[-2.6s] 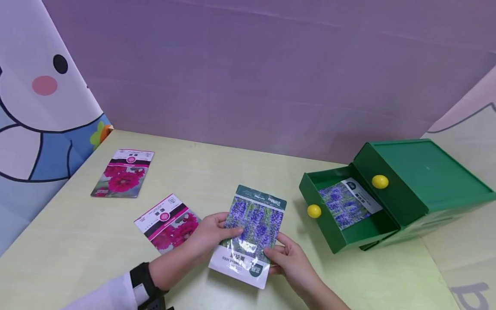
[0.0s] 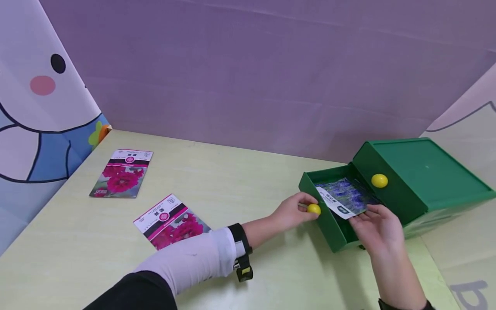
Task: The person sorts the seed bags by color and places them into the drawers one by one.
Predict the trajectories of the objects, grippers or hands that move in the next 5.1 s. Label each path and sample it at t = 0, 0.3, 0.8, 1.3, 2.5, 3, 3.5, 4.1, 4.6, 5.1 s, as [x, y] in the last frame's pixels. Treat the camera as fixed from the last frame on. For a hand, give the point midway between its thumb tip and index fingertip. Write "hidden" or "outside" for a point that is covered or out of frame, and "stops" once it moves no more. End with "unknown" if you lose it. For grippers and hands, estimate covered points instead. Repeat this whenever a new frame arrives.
green drawer with yellow knob: [343, 212] [343, 212] [346, 210] [349, 209] [362, 204] [367, 209] [367, 220] stops
green drawer with yellow knob: [388, 183] [388, 183] [388, 183] [388, 183] [388, 183] [388, 183] [388, 183] [389, 184] [377, 186] [367, 187]
left hand: [312, 206] [311, 206] [312, 206] [313, 206] [350, 196] [356, 195] [369, 177] [369, 180] [350, 184] [335, 186]
right hand: [355, 202] [366, 211] [377, 174] [418, 135] [393, 159] [393, 159] unknown

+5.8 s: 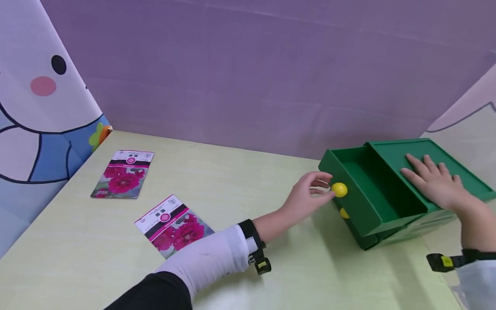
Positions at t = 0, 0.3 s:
left hand: [324, 182] [265, 158]

